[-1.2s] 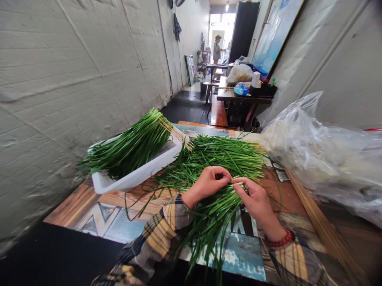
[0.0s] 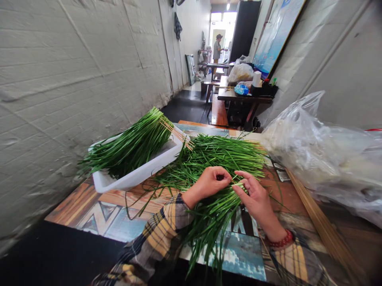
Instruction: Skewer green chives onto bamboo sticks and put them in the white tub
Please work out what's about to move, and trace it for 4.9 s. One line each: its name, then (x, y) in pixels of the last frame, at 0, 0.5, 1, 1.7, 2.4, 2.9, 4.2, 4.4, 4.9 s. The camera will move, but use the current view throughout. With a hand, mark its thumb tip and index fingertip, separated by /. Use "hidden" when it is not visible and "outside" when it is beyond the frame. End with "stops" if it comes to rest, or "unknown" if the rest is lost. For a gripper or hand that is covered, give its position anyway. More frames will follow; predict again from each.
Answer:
left hand: (230, 180)/(232, 184) (233, 184)/(234, 186) (229, 176)/(230, 181) (236, 185)/(236, 189) (226, 185)/(227, 186) (225, 176)/(227, 176) (229, 177)/(231, 181) stops
right hand: (234, 186)/(236, 174) (234, 185)/(237, 180) (234, 185)/(235, 178) (237, 183)/(236, 181) (235, 186)/(235, 191) (236, 183)/(234, 185) (238, 184)/(233, 180) stops

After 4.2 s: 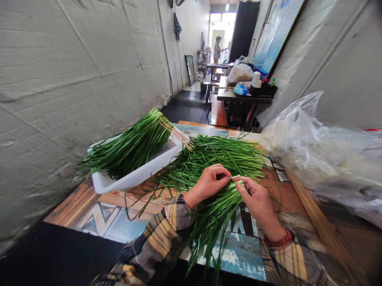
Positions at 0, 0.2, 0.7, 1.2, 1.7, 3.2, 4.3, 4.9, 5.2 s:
left hand: (229, 178)/(231, 182) (229, 178)/(231, 182) (229, 179)/(230, 183) (231, 182)/(232, 186) (221, 176)/(226, 178) (227, 178)/(233, 179) (228, 179)/(233, 181) (228, 180)/(234, 182) (231, 180)/(234, 181)
right hand: (238, 184)/(233, 180) (237, 184)/(233, 181) (237, 184)/(233, 181) (237, 184)/(236, 177) (235, 185)/(235, 184) (236, 183)/(233, 180) (237, 182)/(234, 180) (238, 182)/(238, 175) (238, 182)/(239, 177)

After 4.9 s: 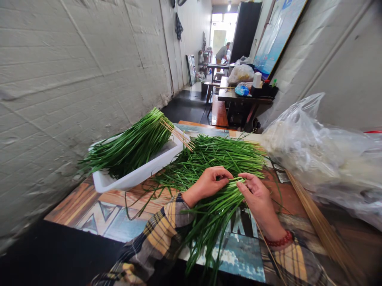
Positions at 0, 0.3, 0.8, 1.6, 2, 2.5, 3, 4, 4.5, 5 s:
bamboo skewer threaded with green chives: (220, 210) (220, 210) (212, 200) (225, 205) (221, 212) (219, 213) (220, 214) (250, 188) (248, 173) (210, 230)
left hand: (228, 181)/(234, 183) (231, 181)/(234, 182) (227, 173)/(224, 179) (237, 181)/(234, 182) (236, 181)/(232, 188) (235, 181)/(231, 188) (237, 185)/(235, 191) (229, 171)/(228, 156) (218, 169)/(235, 146) (176, 232)/(190, 216)
right hand: (238, 182)/(239, 176) (238, 183)/(239, 178) (241, 182)/(235, 186) (250, 188)/(246, 190) (247, 188)/(243, 191) (248, 191)/(246, 196) (246, 190)/(245, 200) (295, 172)/(290, 174) (295, 174)/(286, 174) (240, 228)/(236, 228)

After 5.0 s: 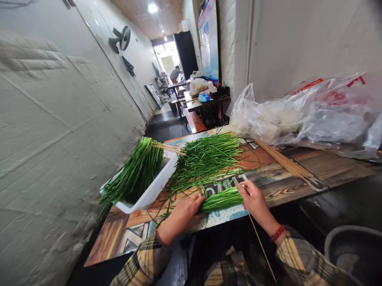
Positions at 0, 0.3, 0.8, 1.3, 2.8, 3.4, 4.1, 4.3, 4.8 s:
bamboo skewer threaded with green chives: (221, 199) (216, 206) (222, 212) (221, 208) (221, 184) stops
left hand: (200, 215)/(205, 199) (213, 185)/(217, 182) (233, 189)/(232, 198) (207, 165)/(211, 161) (222, 162)/(224, 160) (218, 163)/(221, 164) stops
right hand: (237, 185)/(237, 189) (237, 189)/(237, 194) (237, 191)/(237, 195) (236, 188)/(236, 192) (229, 162)/(228, 166) (222, 161)/(221, 164) stops

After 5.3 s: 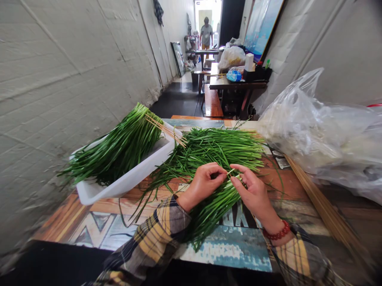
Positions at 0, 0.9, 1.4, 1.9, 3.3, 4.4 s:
left hand: (226, 175)/(228, 180) (224, 172)/(227, 175) (220, 179)/(219, 184) (209, 163)/(209, 165) (209, 169)/(208, 170) (217, 173)/(214, 175)
right hand: (233, 178)/(231, 167) (233, 178)/(233, 179) (233, 178)/(233, 180) (233, 178)/(230, 176) stops

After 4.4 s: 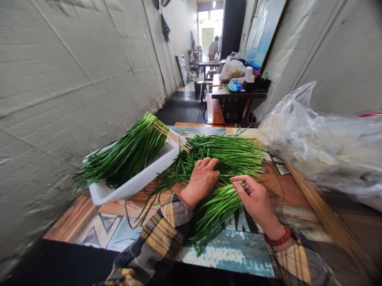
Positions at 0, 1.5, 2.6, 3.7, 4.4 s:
left hand: (219, 177)/(217, 179) (230, 182)/(233, 178) (229, 177)/(230, 183) (232, 185)/(230, 193) (212, 177)/(211, 173)

